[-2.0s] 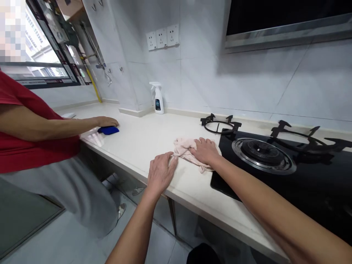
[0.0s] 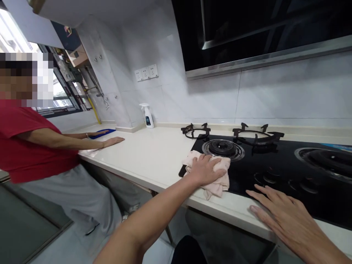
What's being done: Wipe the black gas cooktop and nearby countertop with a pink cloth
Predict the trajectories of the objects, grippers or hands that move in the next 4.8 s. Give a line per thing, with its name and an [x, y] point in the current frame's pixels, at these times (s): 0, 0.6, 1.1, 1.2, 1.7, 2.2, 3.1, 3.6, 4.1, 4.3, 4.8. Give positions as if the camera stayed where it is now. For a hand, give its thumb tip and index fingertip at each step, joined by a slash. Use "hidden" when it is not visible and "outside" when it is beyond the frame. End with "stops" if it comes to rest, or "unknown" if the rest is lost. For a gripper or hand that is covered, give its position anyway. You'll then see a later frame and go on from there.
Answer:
pink cloth: [207, 172] [183, 159] [158, 168] [164, 172] [185, 190] [194, 166] [171, 152] [166, 173] [193, 183] [198, 179] [204, 158]
left hand: [227, 172]/[221, 160] [192, 155]/[187, 149] [169, 162]/[163, 156] [174, 167]/[169, 159] [199, 191]/[194, 173] [207, 160]/[201, 153] [177, 148]/[175, 145] [175, 170]/[171, 162] [208, 186]/[203, 169] [214, 177]/[208, 164] [216, 155]/[209, 148]
right hand: [251, 209]/[246, 192] [244, 198]/[244, 182] [244, 197]/[243, 182] [244, 197]/[243, 182] [246, 199]/[244, 183] [247, 202]/[244, 184] [247, 198]/[244, 184] stops

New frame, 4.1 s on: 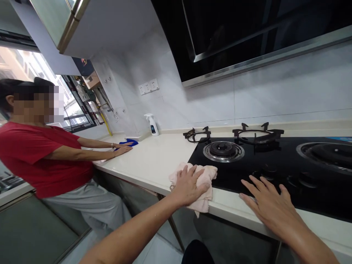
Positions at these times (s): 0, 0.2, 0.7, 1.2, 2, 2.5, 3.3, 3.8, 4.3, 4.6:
pink cloth: [194, 184] [199, 180] [205, 160] [200, 155] [196, 148] [189, 153] [175, 173] [178, 178] [191, 169] [199, 161]
left hand: [208, 186]/[204, 170] [213, 177]/[209, 165] [216, 156]/[210, 150] [208, 149]/[204, 146] [204, 143]/[199, 141] [195, 152]/[196, 149] [184, 169]/[180, 161] [188, 174]/[185, 163] [203, 164]/[198, 157] [211, 156]/[203, 152]
right hand: [245, 195]/[243, 182] [246, 196]/[243, 182] [246, 195]/[243, 182] [244, 200]/[243, 183] [245, 202]/[243, 185] [245, 195]/[244, 184] stops

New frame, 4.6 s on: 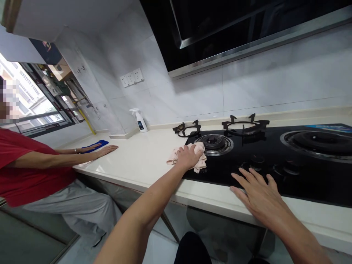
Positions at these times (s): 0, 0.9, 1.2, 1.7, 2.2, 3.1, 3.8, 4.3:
pink cloth: [189, 157] [210, 180] [208, 172] [201, 168] [183, 178] [161, 177] [187, 181] [195, 168]
left hand: [202, 151]/[194, 147] [229, 181]/[223, 165] [224, 171]/[219, 159] [217, 166]/[212, 155] [194, 177]/[192, 163] [173, 174]/[168, 162] [204, 182]/[200, 166] [211, 165]/[206, 155]

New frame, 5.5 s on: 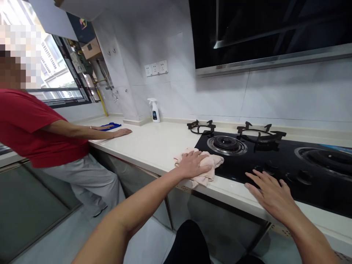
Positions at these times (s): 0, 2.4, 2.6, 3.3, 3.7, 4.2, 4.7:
pink cloth: [198, 166] [184, 144] [186, 141] [173, 172] [185, 170] [202, 150] [202, 142]
left hand: [212, 168]/[209, 155] [196, 140]/[190, 136] [197, 137]/[191, 135] [184, 170]/[182, 158] [201, 169]/[198, 157] [215, 147]/[209, 141] [214, 138]/[208, 134]

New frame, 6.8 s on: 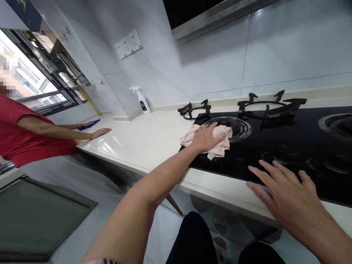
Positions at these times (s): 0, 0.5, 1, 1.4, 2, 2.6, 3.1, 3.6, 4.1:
pink cloth: [208, 139] [202, 164] [196, 153] [199, 138] [196, 132] [192, 154] [192, 160] [192, 153] [194, 146]
left hand: [225, 135]/[217, 124] [224, 167]/[218, 147] [216, 149]/[208, 136] [213, 134]/[206, 126] [207, 127]/[205, 124] [209, 152]/[205, 139] [209, 157]/[204, 144] [209, 149]/[203, 138] [210, 140]/[203, 132]

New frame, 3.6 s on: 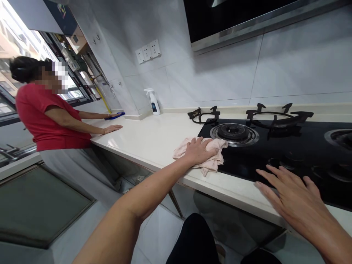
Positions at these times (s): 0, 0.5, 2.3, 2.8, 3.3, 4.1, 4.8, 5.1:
pink cloth: [201, 153] [203, 147] [175, 153] [185, 138] [188, 132] [147, 155] [180, 172] [213, 177]
left hand: [218, 150]/[213, 140] [219, 142]/[212, 135] [188, 149]/[183, 141] [196, 135]/[191, 130] [198, 129]/[193, 125] [157, 153]/[157, 148] [198, 170]/[191, 155] [238, 184]/[229, 160]

